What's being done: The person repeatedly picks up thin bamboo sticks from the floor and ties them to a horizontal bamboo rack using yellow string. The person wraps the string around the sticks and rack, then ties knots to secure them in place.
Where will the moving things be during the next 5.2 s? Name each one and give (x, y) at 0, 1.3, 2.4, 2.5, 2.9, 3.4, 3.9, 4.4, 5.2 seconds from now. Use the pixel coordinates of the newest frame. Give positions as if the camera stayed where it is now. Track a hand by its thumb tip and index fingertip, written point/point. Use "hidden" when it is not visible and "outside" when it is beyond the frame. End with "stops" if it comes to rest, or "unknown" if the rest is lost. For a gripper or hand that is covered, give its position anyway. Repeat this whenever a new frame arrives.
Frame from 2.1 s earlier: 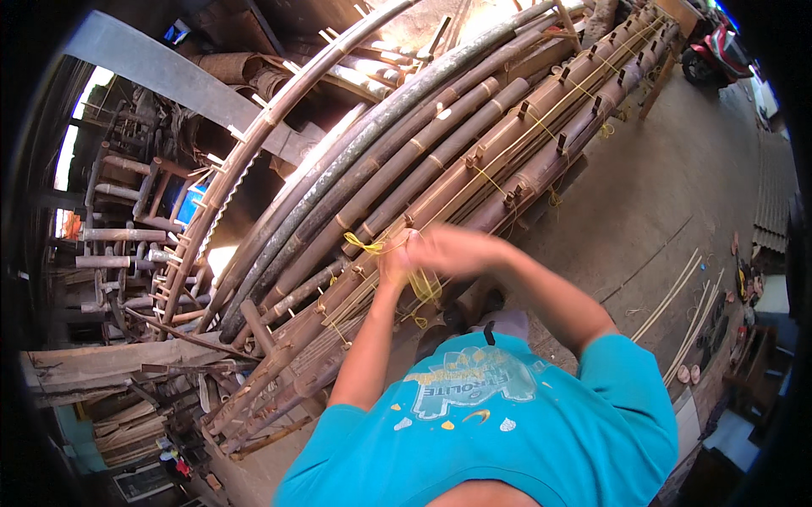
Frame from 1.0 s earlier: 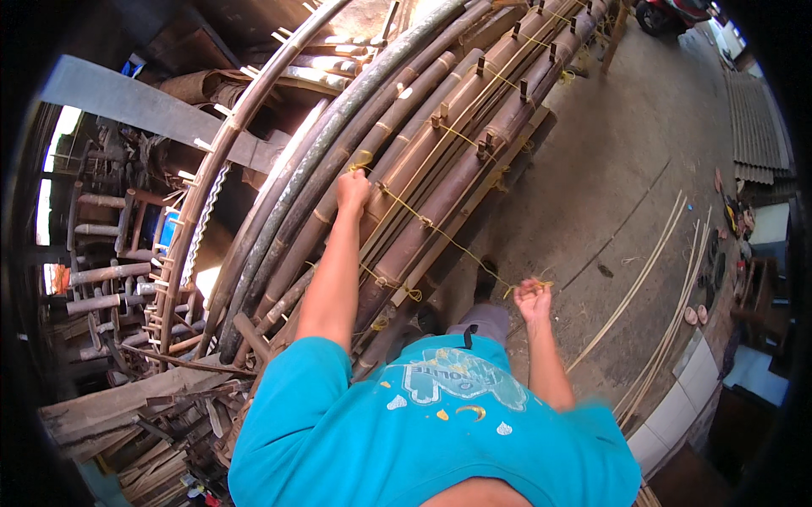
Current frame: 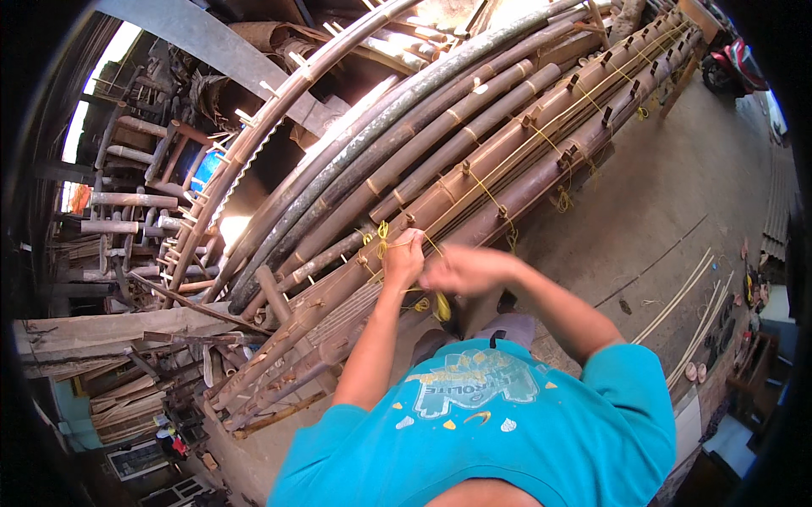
long thin bamboo strip: (655, 262) (655, 262) (655, 262) (655, 262) (655, 262) (653, 281) (659, 278) (649, 277) (778, 246)
yellow string: (429, 247) (339, 265) (431, 229) (432, 235) hidden hidden hidden hidden hidden
left hand: (419, 234)/(420, 233) (379, 268)/(382, 264) (381, 194)/(380, 185) (403, 194)/(405, 185) (573, 296)/(572, 286) (590, 341)/(592, 332) (595, 335)/(595, 327) (592, 330)/(592, 323) (615, 300)/(614, 291)
right hand: (428, 286)/(448, 289) (340, 240)/(354, 251) (455, 264)/(457, 266) (457, 299)/(460, 299) (532, 283)/(539, 276) (590, 309)/(590, 312) (582, 313)/(582, 316) (575, 312)/(580, 316) (719, 294)/(716, 295)

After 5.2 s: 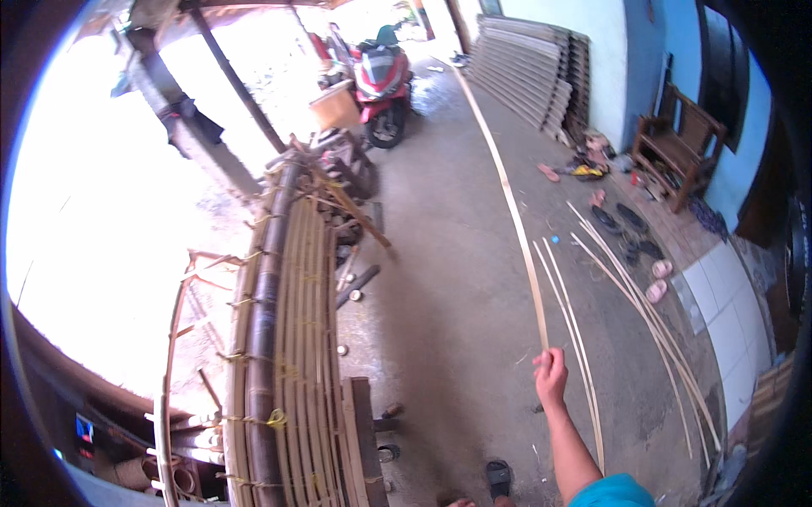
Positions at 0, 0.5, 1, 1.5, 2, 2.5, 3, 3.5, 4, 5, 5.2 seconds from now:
long thin bamboo strip: (507, 196) (174, 285) (234, 366) (254, 292) (248, 222) (275, 231) (282, 273) (291, 299) (294, 324) stops
yellow string: hidden hidden hidden hidden hidden hidden (274, 200) (278, 200) (252, 206) (267, 196) (267, 196)
yellow string: hidden hidden hidden hidden hidden hidden (274, 170) (274, 170) (274, 170) (247, 177) (266, 178)
left hand: (478, 495)/(473, 485) (289, 499)/(292, 493) outside (203, 477)/(205, 482) (245, 225)/(236, 221) (273, 223)/(268, 224) (269, 209)/(269, 212) (279, 211)/(275, 214) (271, 203)/(273, 207) (285, 188)/(284, 191) (280, 182)/(281, 188)
right hand: (544, 353)/(544, 355) (237, 385)/(237, 374) outside (309, 393)/(316, 398) (406, 214)/(409, 220) (377, 216)/(381, 222) (324, 195)/(328, 199) (285, 182)/(280, 186) (246, 198)/(255, 203) (251, 168)/(253, 175) (256, 184)/(260, 186)

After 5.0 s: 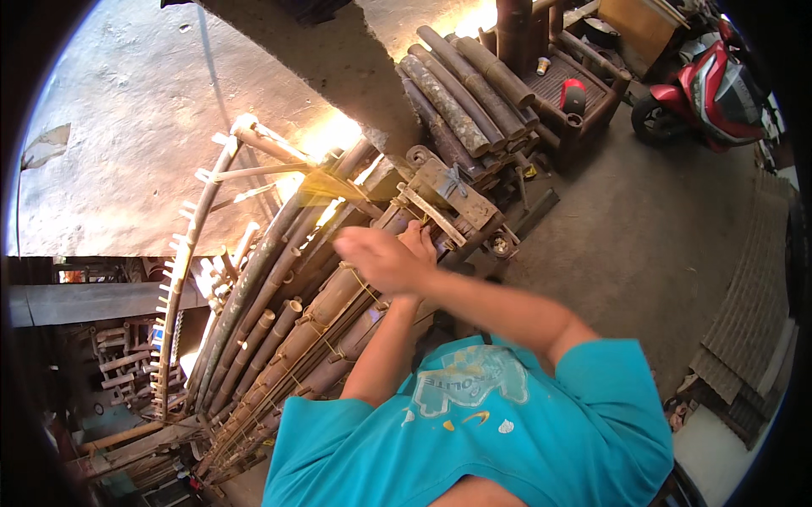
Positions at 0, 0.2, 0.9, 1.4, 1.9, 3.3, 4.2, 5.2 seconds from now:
yellow string: (349, 203) (395, 220) (419, 223) (445, 187) stops
yellow string: (326, 342) (326, 342) (318, 357) (314, 365) (324, 391) (286, 383) stops
yellow string: hidden hidden hidden (292, 374) (292, 374) (291, 399) (268, 408) (267, 401)
yellow string: hidden hidden hidden hidden hidden (259, 416) (259, 416) (244, 424)
left hand: (427, 231)/(422, 234) (422, 226)/(419, 226) (373, 178)/(367, 179) (329, 334)/(327, 334) (324, 331)/(328, 330) (292, 362)/(298, 358) (278, 390)/(274, 381) (256, 347)/(259, 344)
right hand: (353, 246)/(355, 245) (370, 202)/(383, 193) (448, 300)/(455, 298) (360, 342)/(352, 348) (303, 374)/(323, 373) (281, 416)/(299, 413) (292, 404)/(288, 407) (292, 430)/(295, 426)

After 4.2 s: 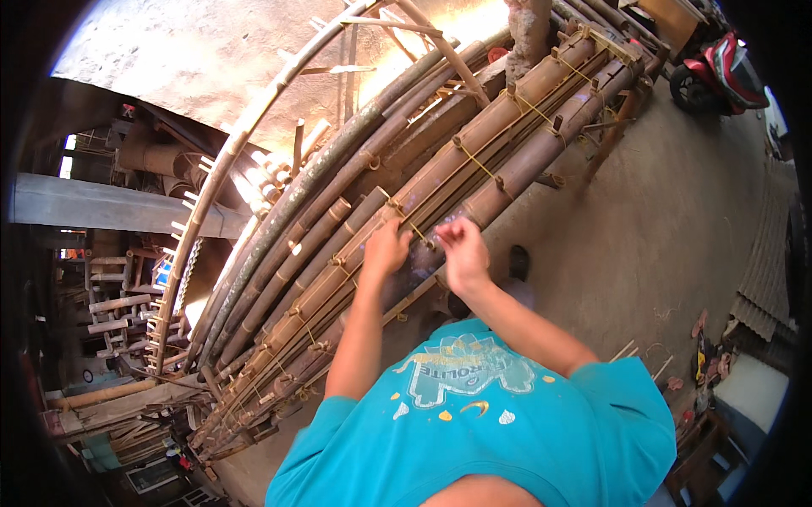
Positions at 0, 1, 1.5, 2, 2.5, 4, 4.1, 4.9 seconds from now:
yellow string: (349, 276) (340, 280) (335, 282) (358, 299) (359, 277) (352, 283) stops
yellow string: hidden hidden (298, 338) (298, 338) (298, 338) (314, 326) (314, 324) (320, 315)
yellow string: hidden hidden hidden hidden hidden (264, 354) (264, 354) (241, 371)
left hand: (409, 231)/(399, 222) (373, 179)/(372, 182) (366, 270)/(355, 259) (353, 269)/(356, 268) (330, 217)/(329, 217) (287, 287)/(296, 284) (283, 279)/(290, 275) (281, 347)/(283, 339)
right hand: (461, 221)/(453, 228) (422, 300)/(427, 292) (343, 275)/(331, 276) (351, 352)/(378, 349) (382, 344)/(392, 341) (322, 371)/(338, 373) (324, 373)/(339, 373) (238, 342)/(253, 333)

